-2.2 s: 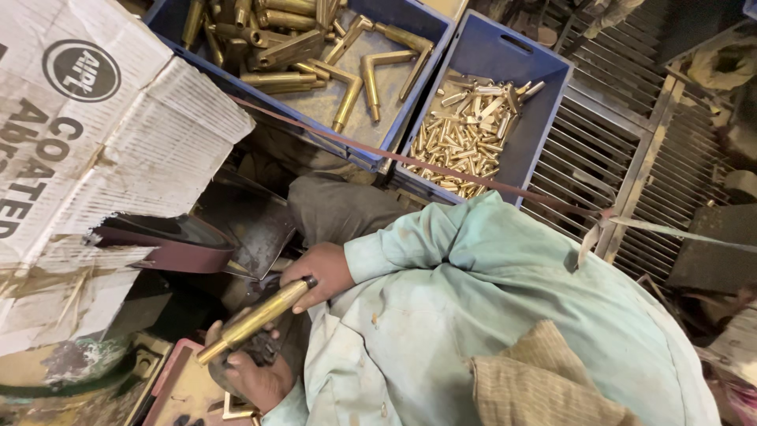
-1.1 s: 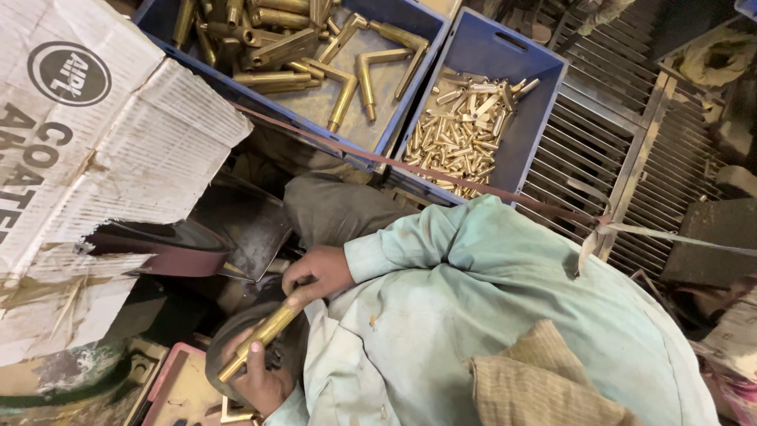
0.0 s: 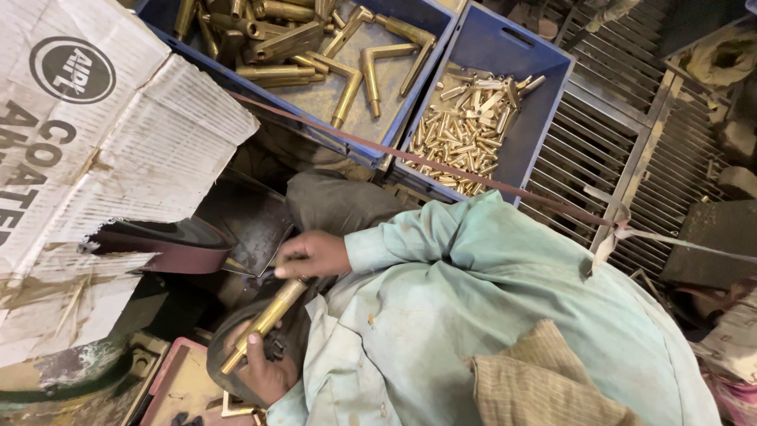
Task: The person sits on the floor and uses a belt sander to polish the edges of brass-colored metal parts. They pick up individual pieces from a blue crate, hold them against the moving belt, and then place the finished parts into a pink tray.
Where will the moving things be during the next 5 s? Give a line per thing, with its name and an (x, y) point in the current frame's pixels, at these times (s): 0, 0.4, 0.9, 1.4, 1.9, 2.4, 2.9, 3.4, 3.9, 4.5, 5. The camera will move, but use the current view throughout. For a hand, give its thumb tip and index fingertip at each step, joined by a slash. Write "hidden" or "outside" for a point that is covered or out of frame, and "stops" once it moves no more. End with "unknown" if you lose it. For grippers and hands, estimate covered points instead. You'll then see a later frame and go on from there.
brass lever handle: (265, 322) (259, 312) (262, 309) (264, 311) (266, 308) (266, 306) (270, 302) (270, 295) stops
small dark rag: (272, 348) (266, 344) (269, 339) (273, 340) (273, 337) (275, 336) (277, 332) (277, 326) stops
left hand: (252, 334)/(248, 323) (239, 335)/(239, 323) (242, 333)/(238, 323) (246, 335)/(242, 322) (246, 332)/(241, 318) (246, 330)/(243, 318) (251, 326)/(249, 313) (250, 316)/(250, 306) stops
right hand: (280, 274)/(283, 277) (289, 272)/(278, 266) (294, 274)/(288, 266) (293, 274)/(286, 267) (296, 273)/(288, 264) (294, 273)/(288, 265) (296, 271)/(291, 266) (294, 265)/(295, 264) stops

